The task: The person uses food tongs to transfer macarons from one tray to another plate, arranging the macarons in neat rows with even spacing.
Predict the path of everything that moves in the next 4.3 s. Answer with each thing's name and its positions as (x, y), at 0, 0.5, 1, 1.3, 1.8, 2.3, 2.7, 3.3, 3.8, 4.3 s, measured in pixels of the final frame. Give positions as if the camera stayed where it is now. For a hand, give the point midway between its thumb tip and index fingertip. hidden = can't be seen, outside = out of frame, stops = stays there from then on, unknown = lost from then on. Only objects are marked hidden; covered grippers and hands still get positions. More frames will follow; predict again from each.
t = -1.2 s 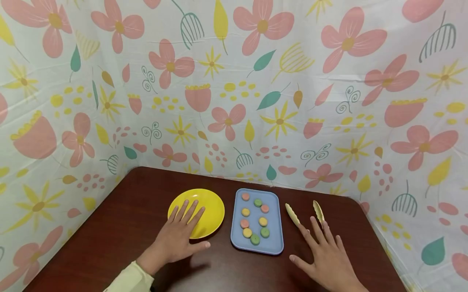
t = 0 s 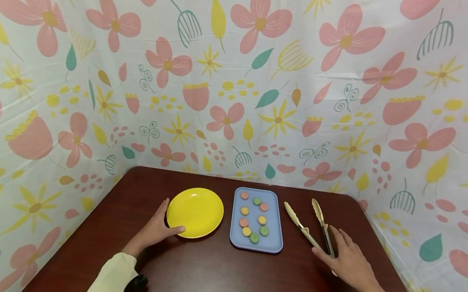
cream-tipped food tongs: (314, 229) (314, 229) (313, 228) (313, 228) (313, 228) (316, 228) (320, 225) (322, 222) (308, 229) (297, 235)
right hand: (331, 237) (330, 235) (327, 236) (326, 237) (326, 238) (330, 237) (333, 240) (335, 232) (325, 236) (315, 242)

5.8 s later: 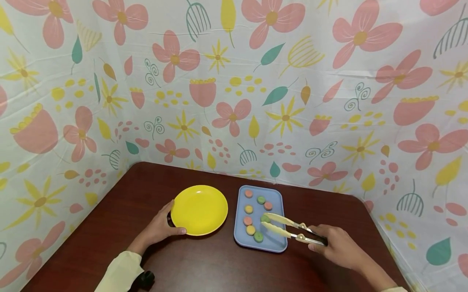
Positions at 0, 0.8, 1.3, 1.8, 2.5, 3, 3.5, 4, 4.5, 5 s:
cream-tipped food tongs: (297, 231) (259, 204) (241, 196) (223, 195) (213, 198) (213, 199) (225, 194) (266, 200) (285, 218) (291, 237)
green macaron: (265, 219) (231, 196) (216, 190) (201, 190) (192, 195) stops
right hand: (313, 238) (278, 210) (259, 201) (241, 199) (230, 202) (230, 205) (245, 198) (282, 204) (302, 225) (307, 242)

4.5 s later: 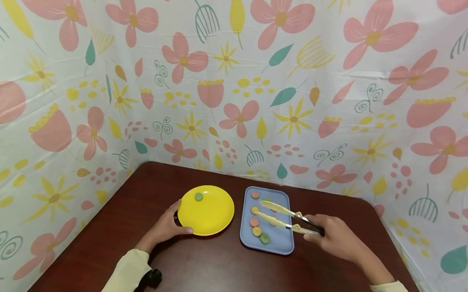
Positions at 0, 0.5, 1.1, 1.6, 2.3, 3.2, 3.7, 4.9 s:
cream-tipped food tongs: (292, 221) (298, 241) (297, 246) (297, 246) (299, 242) (281, 209) (266, 200) (234, 197)
green macaron: (265, 238) (265, 238) (265, 238) (264, 237) (266, 231) (250, 200) (237, 193) (212, 193)
right hand: (309, 229) (315, 247) (316, 252) (316, 253) (317, 248) (299, 216) (284, 205) (253, 202)

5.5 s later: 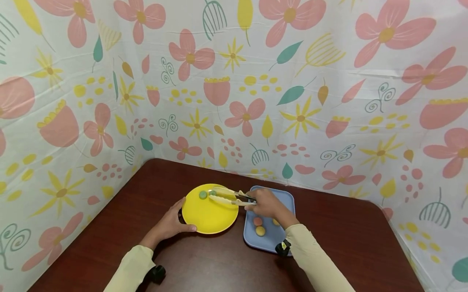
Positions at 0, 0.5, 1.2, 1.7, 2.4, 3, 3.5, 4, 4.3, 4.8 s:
cream-tipped food tongs: (234, 198) (235, 199) (278, 200) (306, 218) (309, 232) (308, 234) (308, 233) (303, 217) (294, 208) (273, 199)
yellow macaron: (276, 221) (276, 221) (276, 221) (276, 221) (276, 221) (276, 221) (278, 220) (272, 204) (264, 196) (245, 191)
right hand: (252, 202) (255, 203) (296, 205) (324, 225) (328, 241) (325, 243) (326, 241) (321, 226) (313, 216) (293, 204)

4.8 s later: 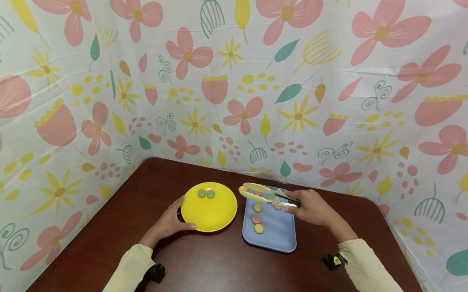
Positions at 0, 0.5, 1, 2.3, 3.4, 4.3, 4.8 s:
cream-tipped food tongs: (271, 197) (251, 198) (243, 199) (280, 209) (289, 241) stops
yellow macaron: (244, 189) (228, 191) (221, 193) stops
right hand: (291, 202) (271, 202) (262, 202) (298, 216) (309, 250) (309, 251) (308, 247)

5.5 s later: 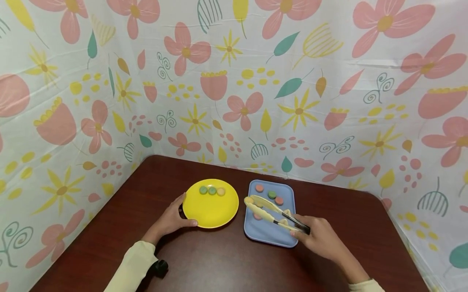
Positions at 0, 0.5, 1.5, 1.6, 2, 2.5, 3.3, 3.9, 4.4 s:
cream-tipped food tongs: (280, 217) (255, 203) (225, 200) (225, 200) (225, 201) (228, 201) (267, 199) (283, 222) (285, 228)
yellow macaron: (249, 200) (226, 193) (203, 194) (203, 194) (202, 196) stops
right hand: (298, 223) (271, 210) (244, 206) (243, 206) (243, 208) (246, 208) (284, 205) (302, 229) (303, 236)

